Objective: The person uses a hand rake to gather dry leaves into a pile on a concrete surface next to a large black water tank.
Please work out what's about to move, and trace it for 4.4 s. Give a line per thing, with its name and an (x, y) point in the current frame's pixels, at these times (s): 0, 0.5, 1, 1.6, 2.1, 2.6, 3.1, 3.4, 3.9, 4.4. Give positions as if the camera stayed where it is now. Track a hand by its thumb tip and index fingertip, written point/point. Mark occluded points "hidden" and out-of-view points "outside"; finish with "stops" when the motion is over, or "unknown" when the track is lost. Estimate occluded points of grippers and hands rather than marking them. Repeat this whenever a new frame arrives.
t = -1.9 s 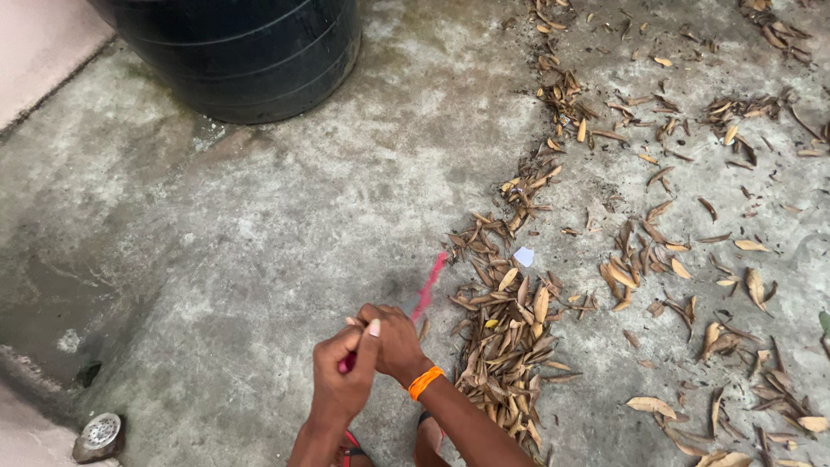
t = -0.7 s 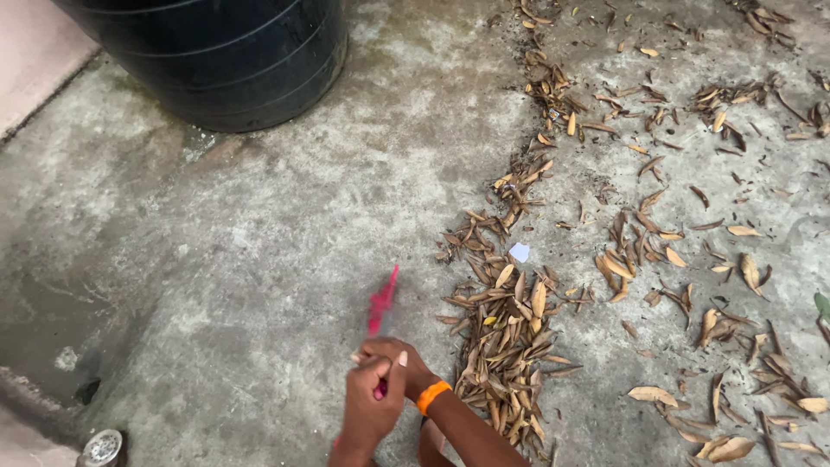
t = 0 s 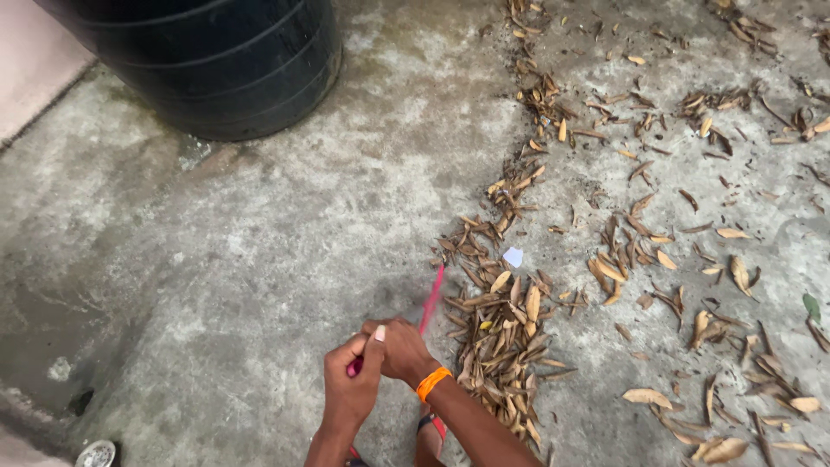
pink broom with grey handle: (429, 306) (442, 296) (436, 268) (446, 266) (392, 208) (463, 223) (429, 183) (463, 210) (467, 168) (487, 180)
pile of dry leaves: (499, 340) (503, 335) (510, 324) (492, 299) (470, 264) (492, 251) (503, 226) (508, 238) (517, 204) (523, 218)
left hand: (379, 336)/(375, 365) (416, 359)/(406, 383) (411, 311)/(398, 335) (402, 303)/(401, 322) (377, 219)/(369, 240) (410, 232)/(411, 252) (430, 203)/(417, 221) (431, 231)/(429, 252) (425, 165)/(428, 186) (463, 199)/(461, 218)
right hand: (360, 349)/(369, 339) (395, 361)/(405, 359) (377, 312)/(391, 311) (392, 316)/(396, 311) (356, 246)/(364, 239) (409, 257)/(412, 249) (401, 219)/(405, 220) (417, 255)/(423, 249) (407, 200)/(414, 189) (446, 222)/(451, 215)

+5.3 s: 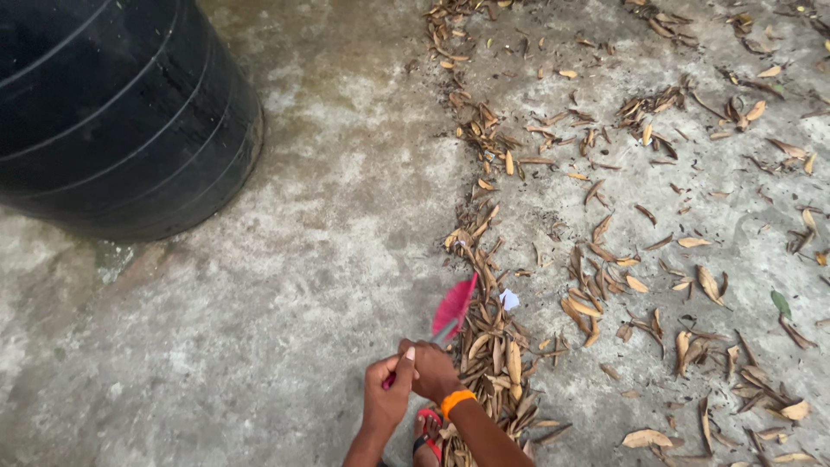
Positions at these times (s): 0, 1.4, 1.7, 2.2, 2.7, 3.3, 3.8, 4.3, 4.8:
pink broom with grey handle: (451, 315) (392, 224) (395, 214) (448, 217) (460, 198) (470, 172) (494, 200) (469, 163) (488, 208)
pile of dry leaves: (494, 372) (419, 283) (443, 280) (470, 255) (497, 253) (516, 211) (514, 238) (524, 199) (518, 233)
left hand: (411, 354)/(415, 379) (346, 241)/(330, 265) (373, 258)/(362, 277) (404, 225)/(401, 245) (427, 236)/(420, 254) (434, 189)/(422, 209) (448, 224)/(445, 242) (438, 173)/(425, 193) (440, 219)/(437, 239)
right hand: (400, 366)/(406, 355) (331, 267)/(341, 252) (354, 270)/(362, 262) (392, 252)/(400, 242) (411, 251)/(417, 241) (409, 213)/(415, 203) (436, 240)/(441, 236) (413, 193)/(419, 188) (431, 245)/(435, 235)

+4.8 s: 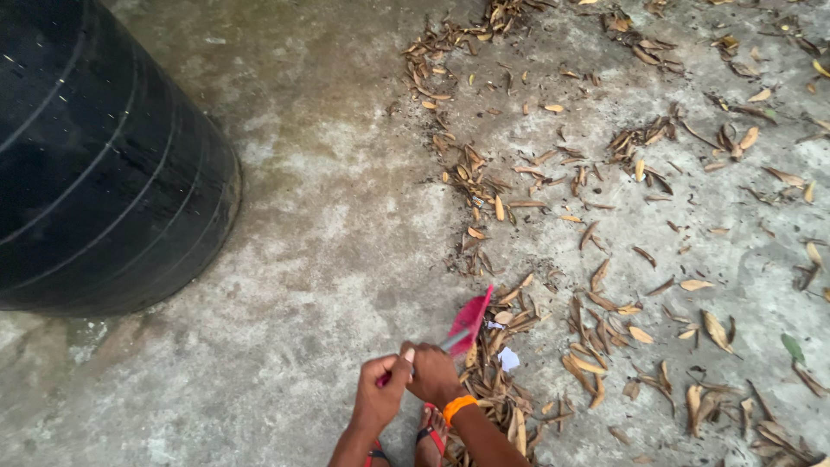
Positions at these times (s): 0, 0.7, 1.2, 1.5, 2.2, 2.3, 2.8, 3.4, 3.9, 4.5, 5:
pink broom with grey handle: (467, 328) (445, 293) (446, 286) (390, 266) (397, 254) (376, 235) (404, 252) (401, 233) (428, 205) (433, 185) (426, 188)
pile of dry leaves: (501, 392) (503, 387) (483, 373) (474, 363) (441, 334) (435, 331) (435, 339) (481, 281) (481, 281) (481, 281) (491, 260)
left hand: (409, 357)/(407, 384) (427, 354)/(417, 378) (418, 314)/(406, 335) (399, 302)/(390, 321) (348, 256)/(339, 273) (350, 256)/(337, 271) (345, 277)/(336, 298) (266, 188)/(275, 219) (349, 176)/(356, 203) (375, 165)/(373, 195) (417, 216)/(411, 233)
right hand: (404, 370)/(408, 355) (402, 356)/(409, 343) (393, 314)/(401, 305) (372, 307)/(374, 305) (333, 283)/(349, 268) (332, 260)/(338, 262) (348, 293)/(355, 285) (334, 237)/(328, 220) (362, 222)/(361, 209) (363, 222)/(371, 216) (394, 243)/(396, 229)

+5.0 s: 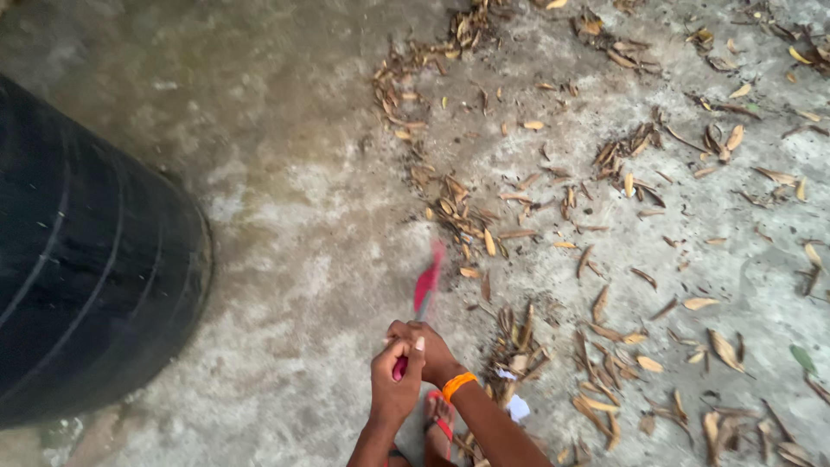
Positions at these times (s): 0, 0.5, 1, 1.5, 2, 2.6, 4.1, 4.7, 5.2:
pink broom with grey handle: (424, 296) (451, 293) (453, 309) (436, 270) (470, 300) (450, 290) (405, 234) (375, 214) (425, 208)
pile of dry leaves: (512, 384) (516, 378) (517, 375) (520, 367) (514, 360) (508, 355) (485, 303) (522, 275) (522, 275)
left hand: (420, 344)/(415, 367) (416, 315)/(419, 340) (431, 353)/(433, 376) (415, 318)/(416, 340) (431, 332)/(439, 355) (428, 347)/(424, 365) (341, 272)/(346, 285) (392, 248)/(385, 264) (376, 213)/(377, 234)
right hand: (395, 361)/(395, 343) (392, 338)/(396, 326) (412, 373)/(414, 366) (388, 336)/(391, 314) (417, 345)/(421, 331) (407, 362)/(412, 349) (342, 289)/(340, 275) (359, 263)/(361, 262) (361, 246)/(366, 236)

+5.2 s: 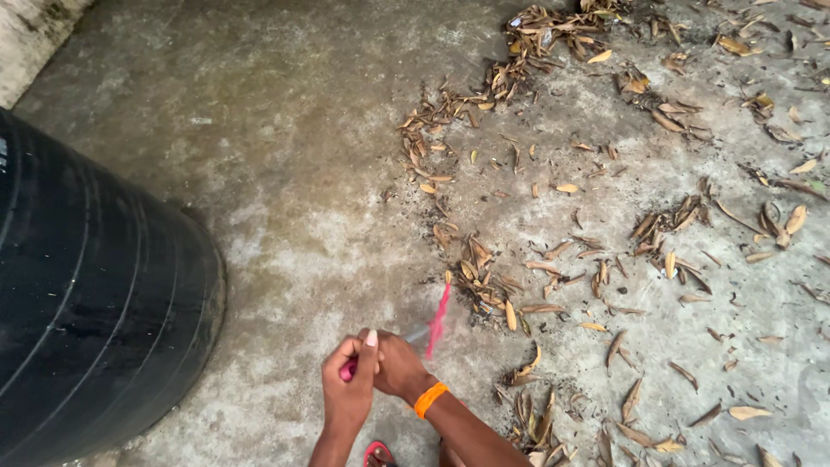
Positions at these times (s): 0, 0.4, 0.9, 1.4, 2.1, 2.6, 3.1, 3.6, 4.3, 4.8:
pink broom with grey handle: (432, 327) (429, 312) (481, 318) (478, 305) (465, 300) (500, 328) (455, 304) (495, 314) (508, 322) (468, 285)
pile of dry leaves: (537, 433) (537, 433) (540, 416) (547, 418) (547, 413) (546, 412) (546, 390) (545, 362) (546, 342) (538, 323)
left hand: (373, 340)/(373, 364) (408, 344)/(405, 365) (433, 340)/(435, 355) (451, 360)/(445, 379) (451, 341)/(444, 360) (465, 368)/(460, 385) (454, 352)/(442, 371) (469, 338)/(461, 357) (470, 352)/(464, 370) (445, 311)/(438, 326)
right hand: (357, 363)/(364, 349) (382, 367)/(386, 354) (413, 353)/(418, 343) (428, 372)/(431, 359) (417, 354)/(419, 337) (438, 385)/(443, 373) (420, 369)/(420, 351) (438, 358)/(439, 349) (447, 370)/(447, 358) (410, 333)/(413, 323)

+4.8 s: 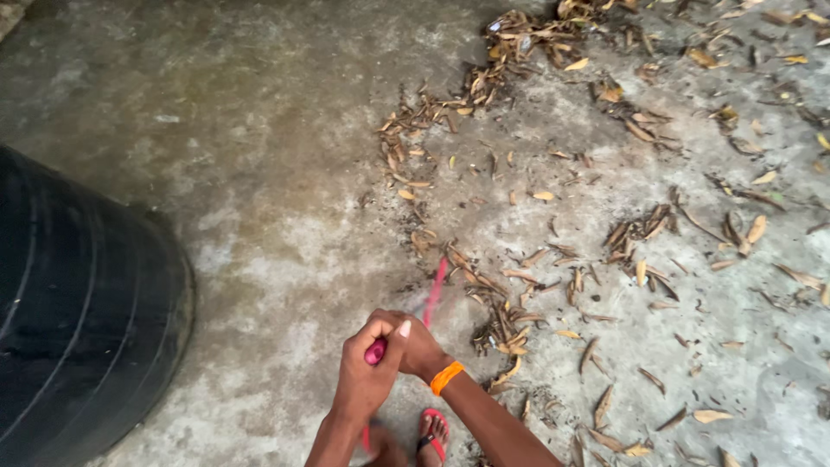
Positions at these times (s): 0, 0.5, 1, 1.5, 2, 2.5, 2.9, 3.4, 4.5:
pink broom with grey handle: (431, 301) (402, 304) (397, 283) (377, 281) (372, 268) (274, 276) (337, 274) (299, 266) (331, 290)
pile of dry leaves: (503, 337) (496, 324) (485, 315) (480, 314) (462, 302) (502, 336) stops
left hand: (404, 330)/(396, 346) (417, 368)/(403, 376) (378, 308)/(370, 319) (382, 348)/(370, 360) (324, 293)/(319, 311) (304, 321)/(293, 328) (303, 311)/(295, 327) (335, 308)/(324, 320) (389, 316)/(382, 323)
right hand: (370, 350)/(373, 338) (384, 373)/(384, 363) (351, 331)/(353, 318) (354, 353)/(357, 346) (304, 323)/(307, 309) (266, 330)/(270, 329) (285, 337)/(288, 327) (302, 327)/(299, 323) (350, 347)/(346, 339)

